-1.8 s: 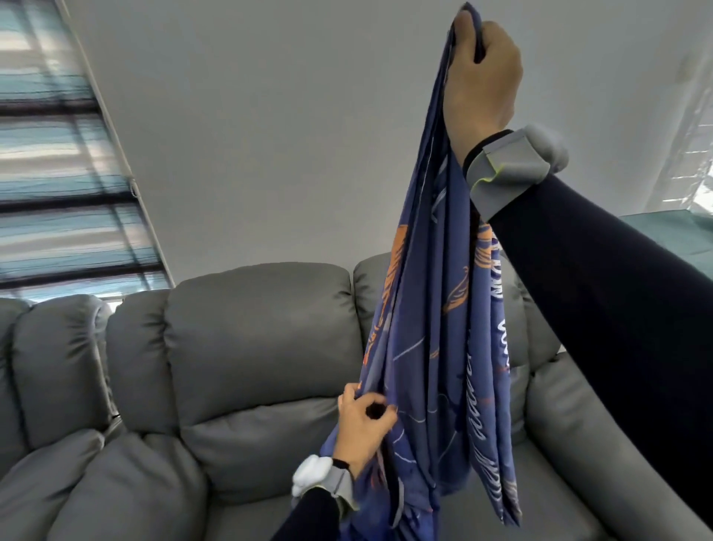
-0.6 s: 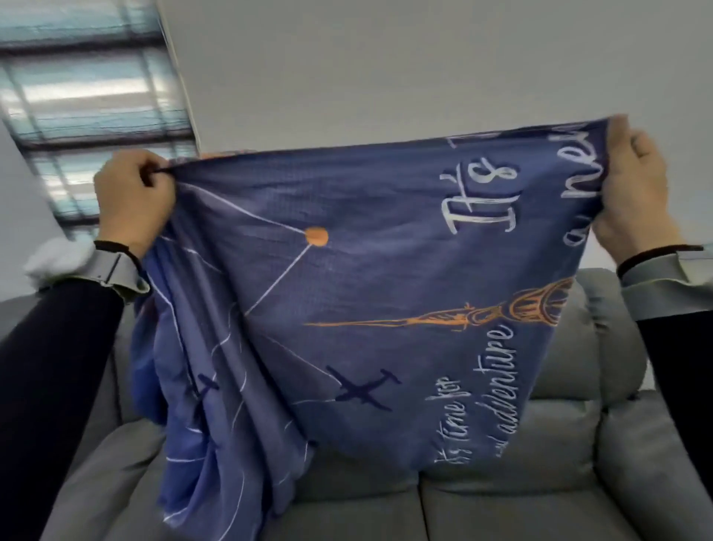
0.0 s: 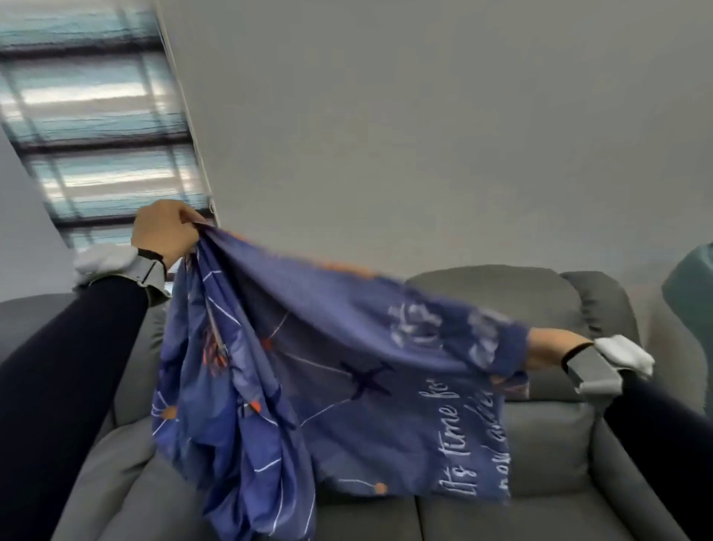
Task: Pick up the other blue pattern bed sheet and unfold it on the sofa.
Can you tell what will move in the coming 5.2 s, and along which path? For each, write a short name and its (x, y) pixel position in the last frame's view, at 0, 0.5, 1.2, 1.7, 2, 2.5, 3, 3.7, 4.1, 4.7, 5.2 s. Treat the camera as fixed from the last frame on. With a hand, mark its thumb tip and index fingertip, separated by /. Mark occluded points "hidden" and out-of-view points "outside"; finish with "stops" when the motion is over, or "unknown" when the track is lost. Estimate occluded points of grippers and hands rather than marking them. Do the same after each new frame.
blue airplane-pattern bed sheet: (323, 385) (348, 368) (283, 411) (258, 366) (265, 376) (271, 393) (325, 377) (401, 478) outside outside outside
left hand: (189, 232)/(204, 224) (194, 252)/(200, 242) (207, 200)/(217, 211) (229, 99)/(257, 100) (145, 94)/(170, 93) (54, 184)/(62, 186) (89, 277)/(101, 280) (129, 327)/(144, 322) (159, 430)/(171, 428) (79, 514)/(80, 497) (266, 493)/(273, 489)
right hand: (499, 394)/(499, 384) (478, 389)/(484, 391) (478, 289)/(473, 278) (338, 451)/(330, 449) (402, 408)/(384, 419) (498, 301)/(476, 306) (501, 230)/(468, 235) (612, 290)/(585, 294) outside outside (580, 482)/(594, 498)

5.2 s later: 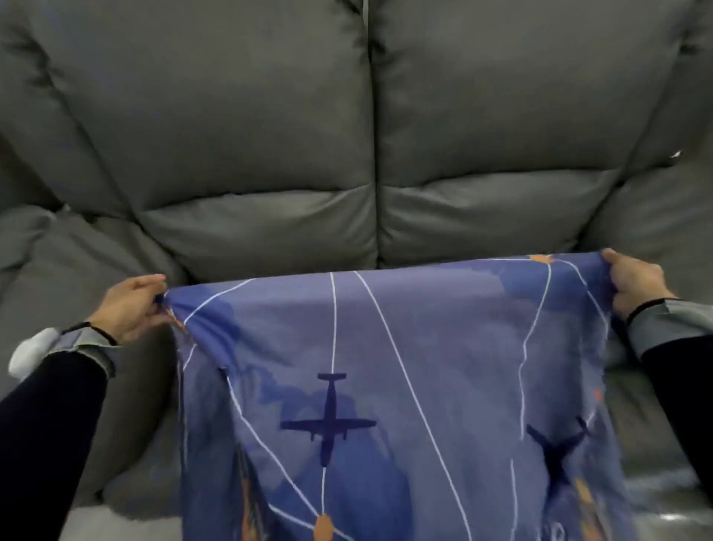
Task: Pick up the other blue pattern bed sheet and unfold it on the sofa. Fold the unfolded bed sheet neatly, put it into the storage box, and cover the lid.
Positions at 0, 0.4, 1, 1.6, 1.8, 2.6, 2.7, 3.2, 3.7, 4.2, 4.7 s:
blue airplane-pattern bed sheet: (396, 402) (383, 349) (389, 364) (380, 364) (383, 366) (388, 367) (387, 368) (390, 374) (381, 319) (378, 316) (384, 323)
left hand: (160, 287)/(169, 282) (207, 268)/(215, 264) (281, 462)/(279, 459) (348, 433)/(348, 444) (315, 447)/(316, 461) (329, 469)/(330, 473) (328, 463)/(331, 479) (281, 480)/(303, 456) (242, 306)/(236, 321) (244, 296)/(235, 305) (376, 300)/(374, 286)
right hand: (605, 250)/(611, 265) (536, 237)/(550, 232) (497, 419)/(498, 410) (538, 440)/(561, 452) (569, 443)/(578, 447) (553, 441)/(545, 449) (546, 429)/(544, 452) (539, 441)/(537, 421) (517, 266)/(514, 268) (497, 254)/(494, 259) (404, 293)/(399, 278)

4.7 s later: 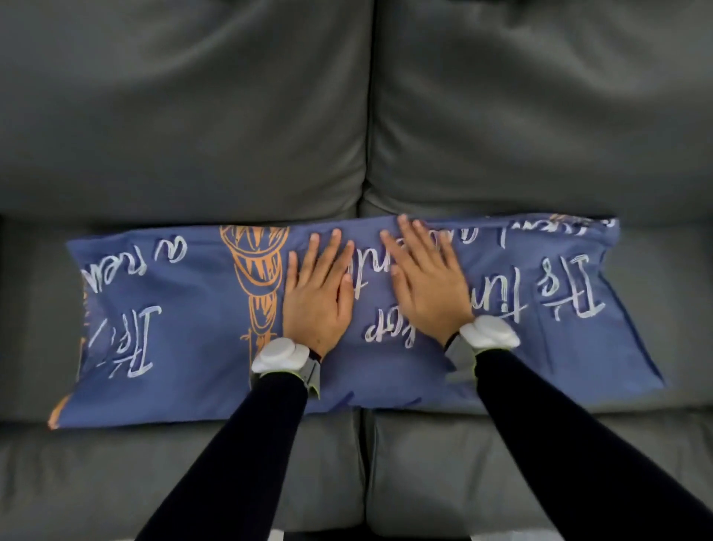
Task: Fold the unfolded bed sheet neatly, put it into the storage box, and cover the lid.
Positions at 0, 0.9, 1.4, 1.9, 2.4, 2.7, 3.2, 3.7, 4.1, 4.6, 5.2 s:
blue airplane-pattern bed sheet: (356, 318) (349, 359) (318, 374) (297, 379) (383, 388) (408, 375) (464, 372) (452, 355) (472, 355) (598, 361) (531, 392)
left hand: (345, 275)/(346, 244) (255, 319)/(262, 283) (94, 363)/(78, 354) (67, 381)/(68, 387) (254, 394)/(268, 389) (273, 291)/(315, 296) (382, 283)/(342, 273) (413, 273)/(462, 303) (465, 297)/(468, 291) (605, 308)/(604, 297) (566, 351)/(496, 305)
right hand: (397, 266)/(392, 233) (417, 347)/(424, 308) (199, 412)/(211, 366) (136, 430)/(179, 371) (278, 436)/(282, 424) (274, 463)/(278, 428) (417, 458)/(417, 437) (428, 457)/(456, 409) (448, 454)/(497, 422) (616, 405)/(647, 388) (596, 445)/(558, 453)

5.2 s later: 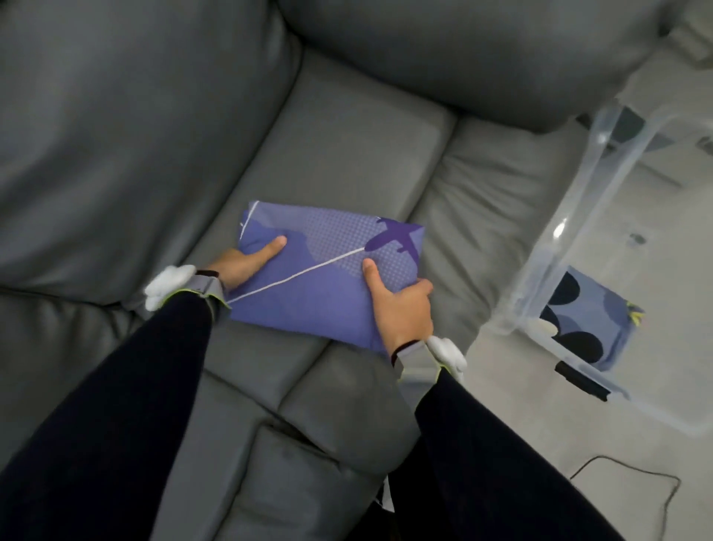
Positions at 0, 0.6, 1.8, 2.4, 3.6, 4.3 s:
blue airplane-pattern bed sheet: (325, 276) (705, 270) (607, 223) (607, 223) (607, 223) (611, 230)
clear plastic storage box: (635, 273) (635, 273) (635, 273) (635, 273) (635, 273) (581, 261)
clear plastic box lid: (563, 218) (563, 218) (563, 218) (595, 142) (597, 256) (591, 255)
left hand: (290, 238)/(266, 256) (656, 238)/(628, 232) (647, 167)/(663, 160) (686, 184)/(674, 180) (620, 342)/(590, 364) (607, 353)/(591, 379)
right hand: (367, 259)/(397, 280) outside (625, 184)/(618, 174) outside outside outside

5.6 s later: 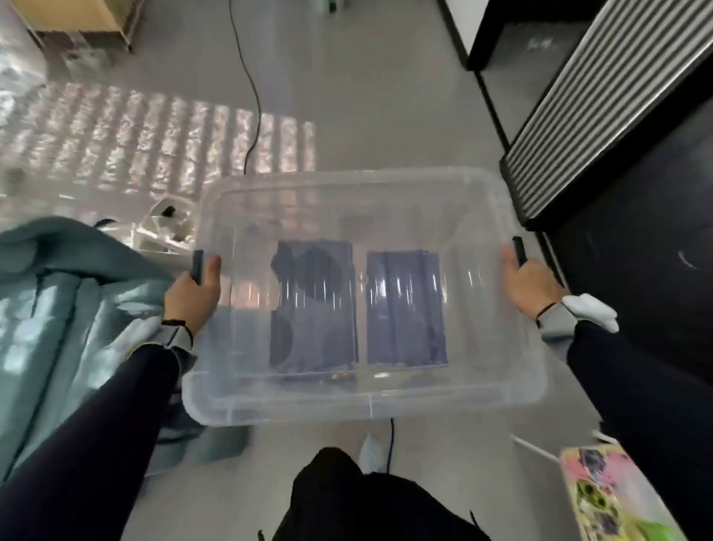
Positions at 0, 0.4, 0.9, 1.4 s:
blue airplane-pattern bed sheet: (405, 309) (455, 220) (491, 172) (491, 162)
clear plastic storage box: (362, 307) (434, 163) (493, 97) (500, 94)
clear plastic box lid: (362, 296) (437, 156) (498, 91) (504, 89)
left hand: (216, 259)/(202, 276) (351, 92)/(332, 120) (454, 32)/(432, 51) (488, 47)/(469, 56)
right hand: (506, 244)/(518, 262) (563, 149)/(571, 187) (590, 110)/(582, 150) (561, 129)/(550, 154)

